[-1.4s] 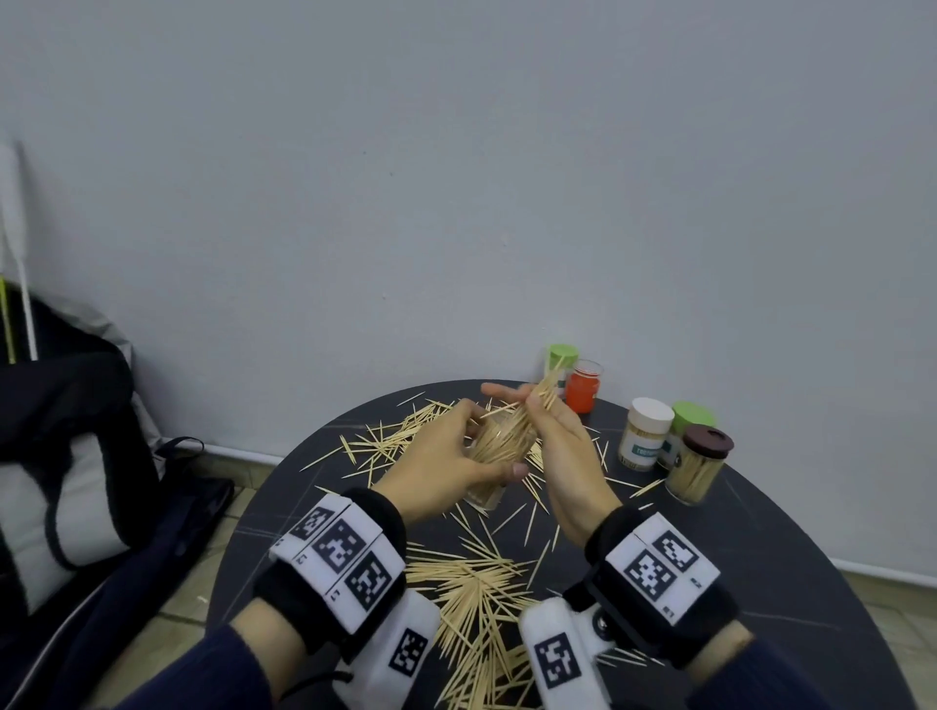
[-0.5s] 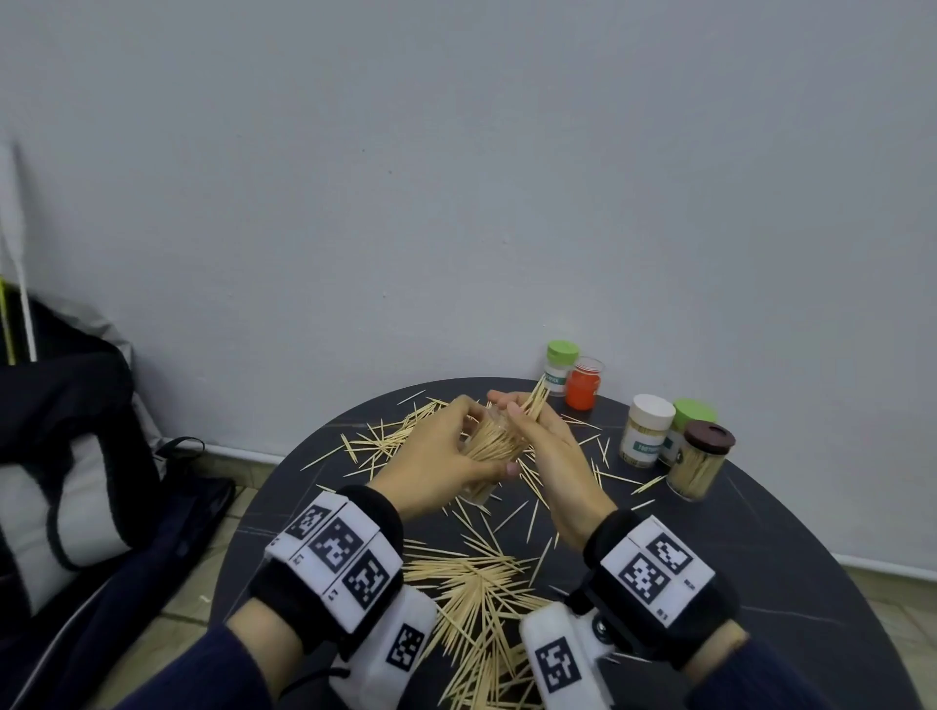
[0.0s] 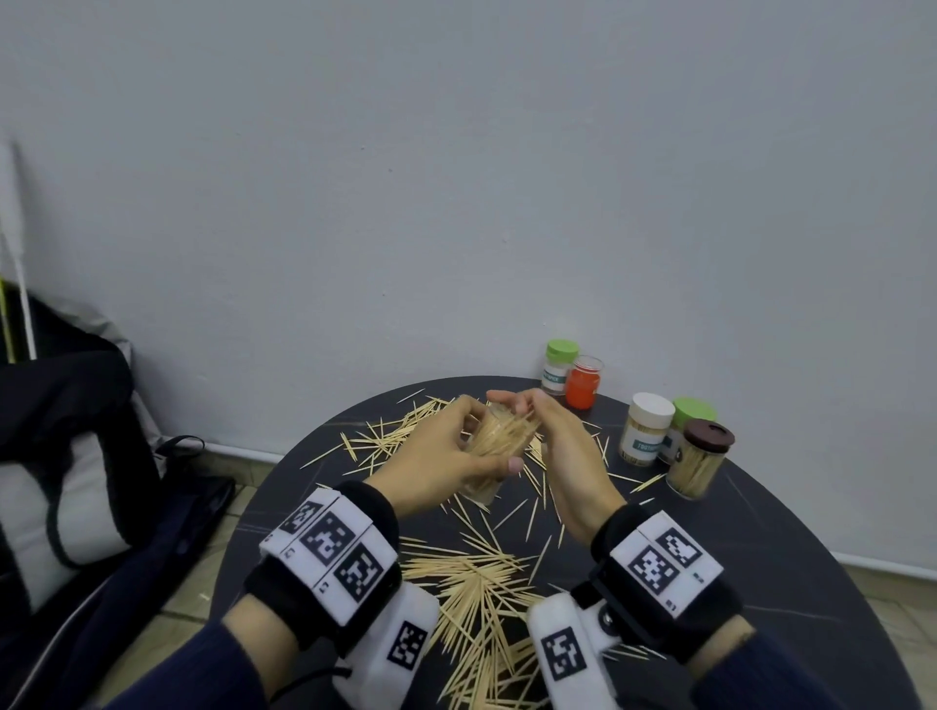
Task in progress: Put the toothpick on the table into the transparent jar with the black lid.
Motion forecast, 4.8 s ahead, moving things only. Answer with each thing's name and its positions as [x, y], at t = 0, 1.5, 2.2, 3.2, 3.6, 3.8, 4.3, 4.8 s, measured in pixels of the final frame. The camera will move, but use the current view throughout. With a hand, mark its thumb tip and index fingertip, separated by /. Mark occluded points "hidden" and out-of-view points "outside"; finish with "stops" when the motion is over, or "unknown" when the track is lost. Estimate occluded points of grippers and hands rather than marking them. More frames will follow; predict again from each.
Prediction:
transparent toothpick jar: [492, 455] [434, 445] [405, 435] [404, 441] [412, 439] [425, 441] [475, 487] [502, 474]
bunch of toothpicks: [477, 600] [477, 600] [467, 615] [480, 601] [489, 523] [528, 501] [566, 392] [537, 411]
left hand: [525, 459]/[502, 417] [463, 463]/[443, 408] [431, 453]/[411, 402] [429, 458]/[411, 404] [439, 459]/[418, 407] [451, 462]/[432, 412] [501, 507]/[490, 450] [537, 480]/[518, 420]
right hand: [527, 390]/[503, 419] [480, 439]/[474, 436] [483, 680]/[421, 539] [455, 592]/[454, 567] [480, 531]/[484, 546] [505, 477]/[497, 492] [556, 382]/[551, 372] [530, 392]/[525, 387]

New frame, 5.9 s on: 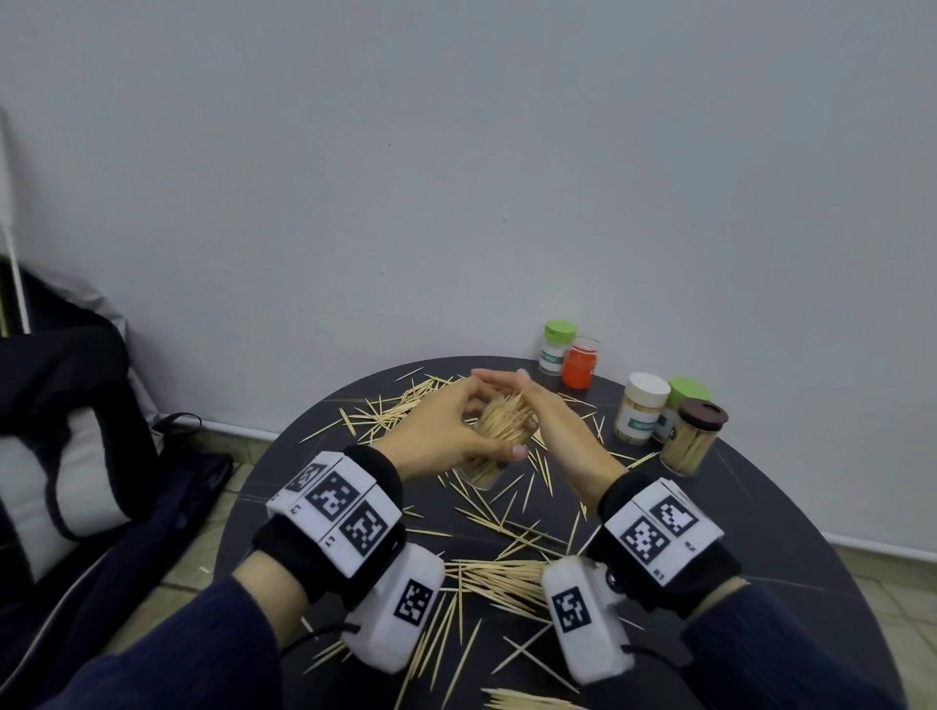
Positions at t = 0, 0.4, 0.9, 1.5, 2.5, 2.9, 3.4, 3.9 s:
transparent toothpick jar: [495, 442] [492, 435] [491, 432] [485, 431] [472, 434] stops
left hand: [527, 451]/[508, 404] [525, 442]/[503, 394] [520, 445]/[503, 393] [502, 469]/[502, 404] [490, 476]/[487, 411] [489, 470]/[483, 406] [486, 478]/[481, 413] [484, 469]/[481, 408]
right hand: [516, 368]/[471, 371] [514, 378]/[490, 364] [520, 381]/[495, 371] [481, 417]/[472, 397] [478, 436]/[481, 427] [478, 428]/[481, 424] [481, 429]/[486, 424] [484, 420]/[493, 422]

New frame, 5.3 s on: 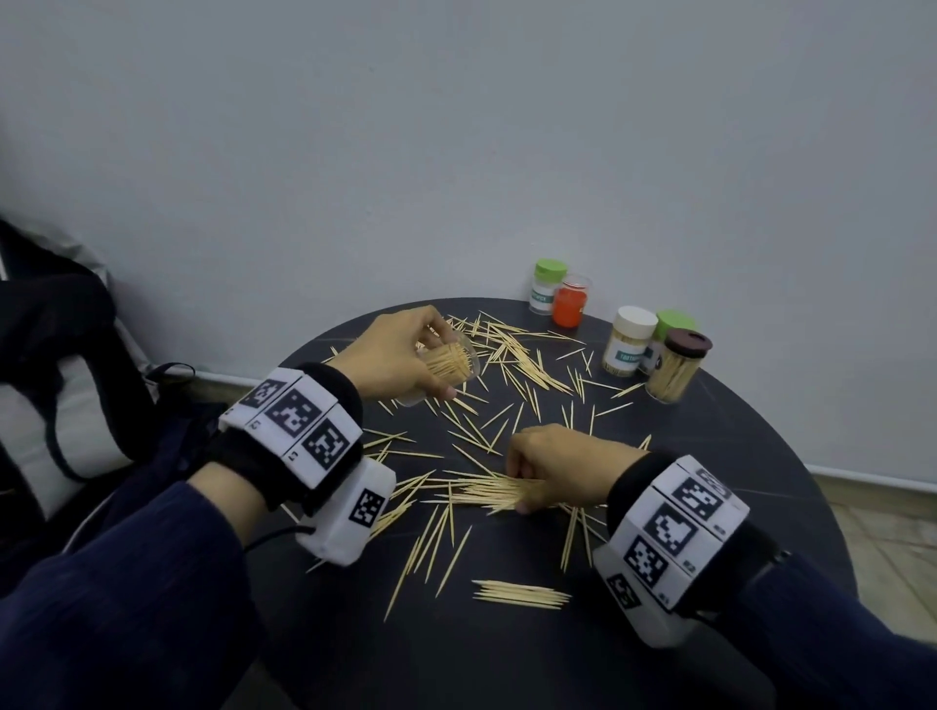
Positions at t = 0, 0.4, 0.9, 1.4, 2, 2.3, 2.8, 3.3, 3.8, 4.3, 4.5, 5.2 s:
transparent toothpick jar: [442, 367] [451, 372] [460, 374] [480, 366] [488, 359] [483, 357] [485, 358] [458, 324] [424, 304] [433, 312] [440, 318] [458, 337]
bunch of toothpicks: [512, 490] [519, 475] [548, 423] [569, 322] [511, 309] [496, 329] hidden hidden hidden hidden hidden hidden
bunch of toothpicks: [524, 366] [524, 366] [524, 366] [524, 366] [524, 366] [524, 366] [524, 366] [524, 366] [517, 358] [538, 395] [530, 417] [527, 470]
left hand: [460, 393]/[455, 337] [472, 398]/[467, 340] [482, 395]/[473, 343] [520, 383]/[488, 354] [513, 368]/[490, 336] [510, 364]/[487, 330] [516, 372]/[494, 334] [485, 336]/[461, 296] [450, 317]/[431, 279] [458, 326]/[439, 287] [463, 333]/[446, 294] [483, 354]/[463, 313]
right hand: [509, 503]/[503, 471] [511, 480]/[508, 460] [530, 429]/[526, 422] [566, 312]/[558, 309] [508, 301]/[503, 298] [510, 301]/[484, 299] [499, 323]/[475, 319] [529, 384]/[533, 359] [507, 375]/[537, 376] [532, 390]/[536, 376] [533, 423]/[530, 410] [522, 483]/[518, 456]

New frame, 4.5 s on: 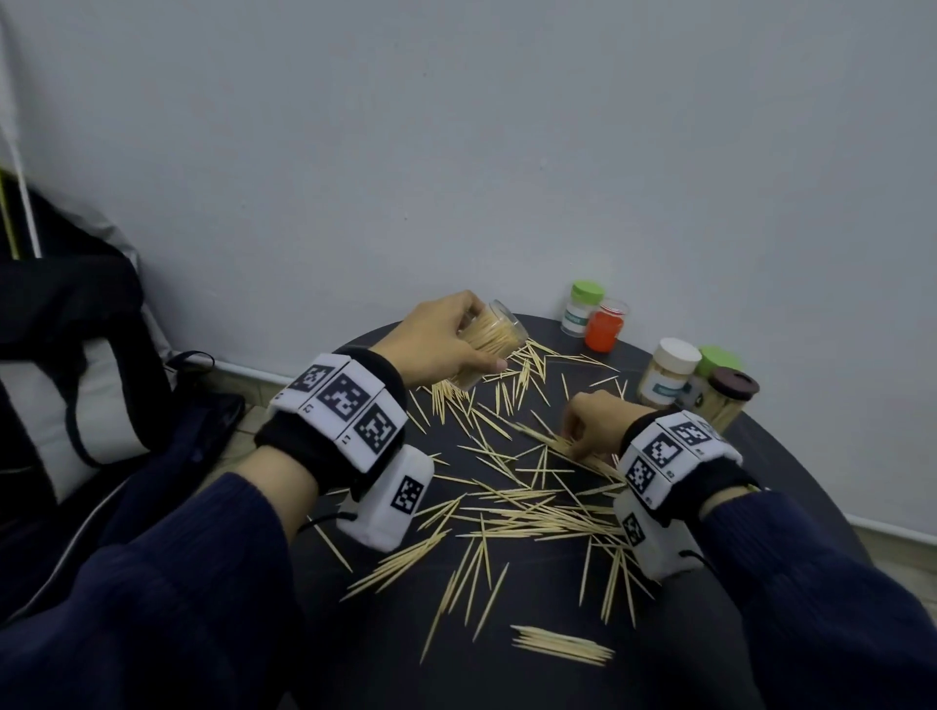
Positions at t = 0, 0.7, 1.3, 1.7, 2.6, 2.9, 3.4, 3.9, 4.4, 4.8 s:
transparent toothpick jar: [488, 341] [506, 363] [506, 368] [520, 391] [540, 410] [537, 399] [541, 398] [541, 396] [536, 393] [530, 390]
bunch of toothpicks: [564, 447] [562, 504] [572, 459] [600, 418] [599, 343] [588, 347] [577, 358] [564, 365] [547, 368] hidden
left hand: [512, 360]/[494, 317] [531, 384]/[513, 338] [531, 390]/[513, 345] [545, 414]/[526, 360] [571, 427]/[549, 373] [572, 417]/[545, 368] [574, 409]/[552, 368] [578, 407]/[551, 367] [571, 399]/[545, 359] [550, 420]/[546, 361]
right hand: [566, 452]/[563, 438] [557, 518]/[551, 487] [560, 468]/[556, 456] [578, 404]/[575, 413] [605, 316]/[584, 317] [586, 332]/[567, 325] [579, 336]/[566, 335] [588, 330]/[574, 309] [573, 340]/[537, 335] [544, 349]/[520, 338]

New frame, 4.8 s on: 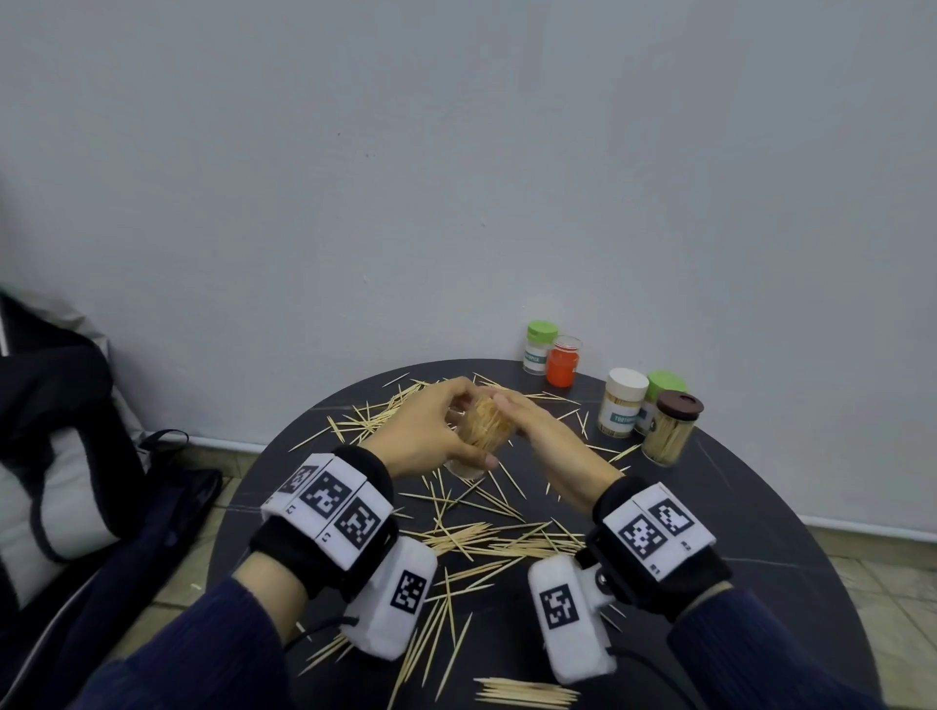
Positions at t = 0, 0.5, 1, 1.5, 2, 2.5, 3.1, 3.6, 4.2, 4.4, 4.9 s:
transparent toothpick jar: [479, 435] [473, 432] [467, 428] [467, 427] [455, 423] [410, 417] [437, 421] [437, 423] [449, 436] [454, 451] [468, 456]
bunch of toothpicks: hidden [504, 546] [504, 546] [504, 546] [471, 553] [432, 561] [461, 571] [474, 548] [515, 485] [533, 417] [486, 405]
left hand: [500, 463]/[493, 405] [473, 473]/[492, 417] [468, 465]/[477, 404] [468, 463]/[474, 403] [456, 462]/[462, 400] [413, 453]/[416, 390] [437, 460]/[443, 397] [438, 463]/[445, 399] [455, 468]/[460, 406] [476, 469]/[466, 411] [508, 475]/[468, 422]
right hand: [487, 395]/[467, 386] [474, 434]/[471, 394] [492, 404]/[496, 386] [565, 560]/[549, 511] [508, 533]/[489, 525] [451, 555]/[442, 532] [487, 585]/[481, 535] [487, 551]/[489, 526] [509, 475]/[513, 473] [532, 404]/[528, 400] [476, 399]/[483, 392]

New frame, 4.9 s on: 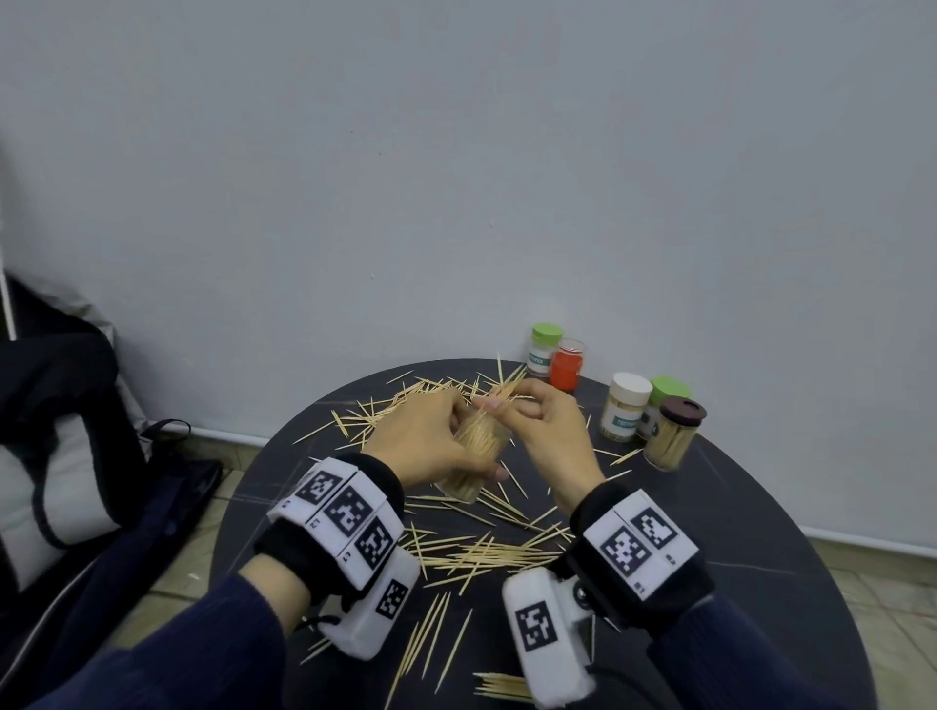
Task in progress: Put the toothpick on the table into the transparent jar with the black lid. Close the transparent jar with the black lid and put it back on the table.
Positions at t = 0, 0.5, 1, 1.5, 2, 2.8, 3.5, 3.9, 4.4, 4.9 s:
transparent toothpick jar: [473, 454] [473, 453] [477, 452] [480, 453] [474, 436] [530, 452] [610, 466] [625, 463] [646, 480] [653, 473]
black jar lid: hidden hidden hidden hidden hidden hidden [668, 530] [692, 430] [681, 438] [679, 436]
bunch of toothpicks: [496, 401] [490, 420] [486, 437] hidden hidden hidden hidden hidden hidden hidden
left hand: [512, 473]/[473, 420] [511, 470]/[476, 415] [511, 472]/[484, 415] [508, 480]/[487, 422] [508, 440]/[479, 402] [566, 466]/[536, 418] [636, 488]/[616, 431] [654, 488]/[638, 431] [686, 500]/[665, 437] [686, 483]/[662, 432]
right hand: [483, 397]/[489, 390] [505, 393]/[484, 387] [493, 394]/[475, 382] [500, 392]/[499, 376] [516, 360]/[491, 378] [605, 383]/[571, 392] [665, 553]/[662, 505] [674, 436]/[655, 405] [660, 444]/[645, 412] [697, 416]/[677, 423]

